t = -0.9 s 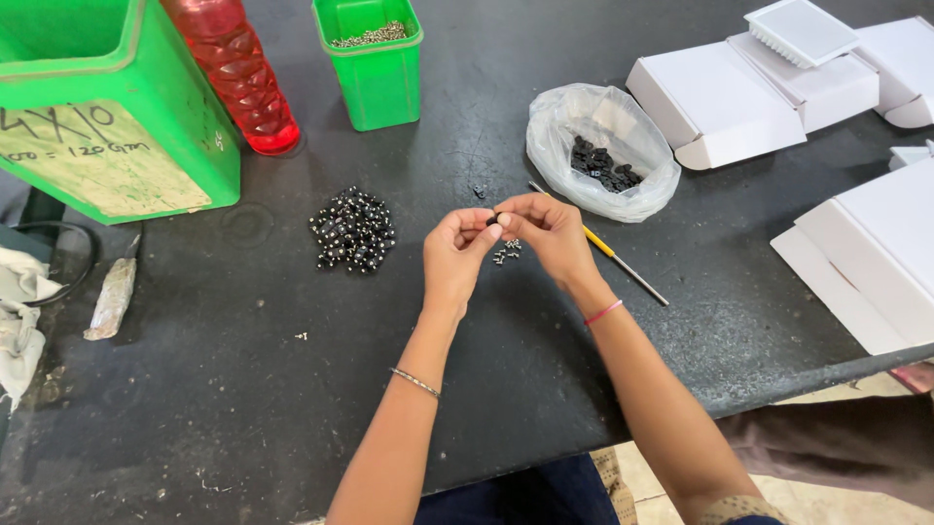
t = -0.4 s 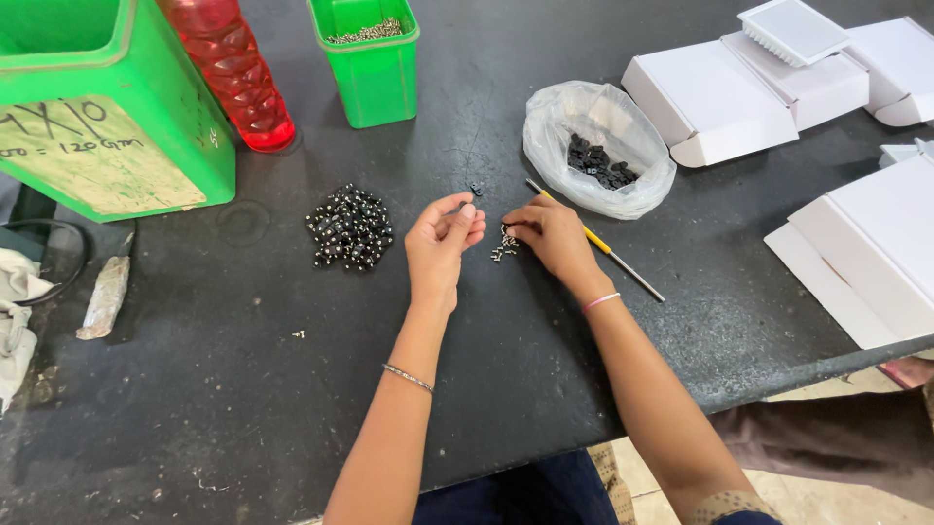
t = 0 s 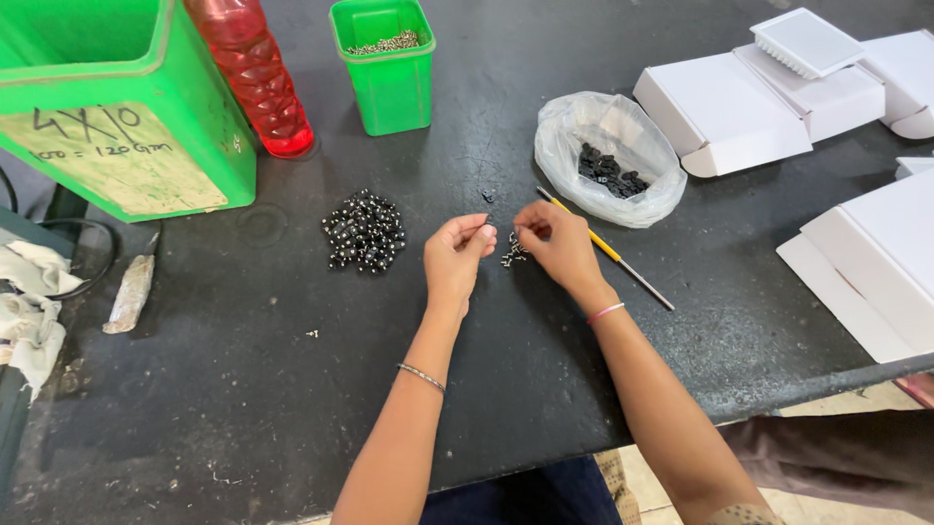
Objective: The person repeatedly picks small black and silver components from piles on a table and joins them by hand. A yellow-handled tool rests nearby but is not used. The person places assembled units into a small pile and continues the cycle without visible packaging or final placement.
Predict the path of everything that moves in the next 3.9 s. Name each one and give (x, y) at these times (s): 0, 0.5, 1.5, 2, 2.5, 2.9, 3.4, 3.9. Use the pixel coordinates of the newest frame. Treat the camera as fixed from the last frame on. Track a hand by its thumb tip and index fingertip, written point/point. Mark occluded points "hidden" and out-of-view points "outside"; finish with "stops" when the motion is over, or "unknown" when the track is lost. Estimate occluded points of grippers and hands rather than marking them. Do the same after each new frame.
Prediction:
small black plastic component: (487, 220) (496, 224) (508, 235) (352, 219) hidden hidden hidden hidden
small black plastic component: (489, 195) (489, 195) (489, 195) (489, 195) (492, 198) (486, 200) (498, 227) (485, 230)
left hand: (489, 228)/(488, 216) (494, 232)/(491, 227) (505, 238)/(502, 233) (367, 216)/(356, 207) (411, 207)/(405, 200) (416, 196)/(436, 196) (494, 232)/(492, 224) (480, 234)/(480, 226)
right hand: (519, 230)/(519, 221) (509, 229)/(508, 222) (514, 237)/(512, 228) (523, 216)/(517, 208) (494, 197)/(499, 189) (494, 204)/(498, 198) (513, 229)/(510, 221) (515, 242)/(509, 230)

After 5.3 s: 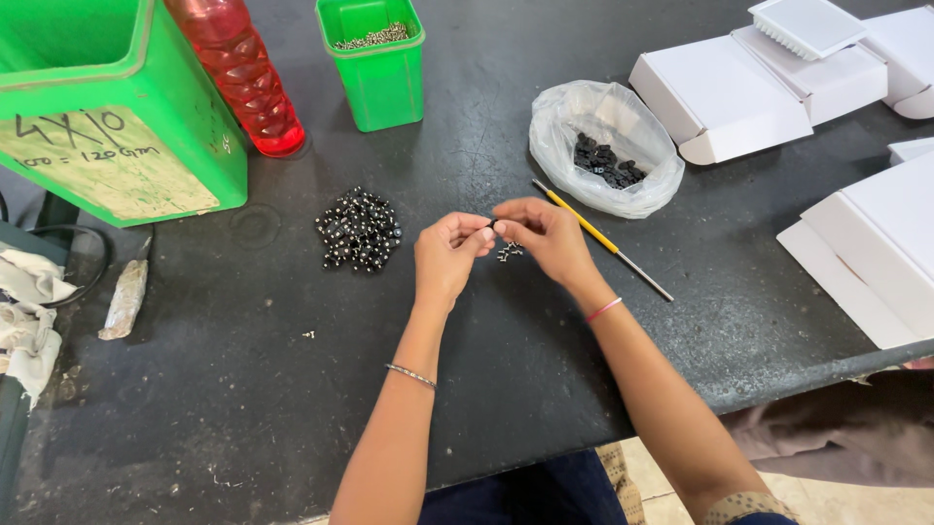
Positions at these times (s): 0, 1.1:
small black plastic component: (492, 223) (473, 209)
left hand: (489, 230)/(489, 224) (476, 216)/(475, 202)

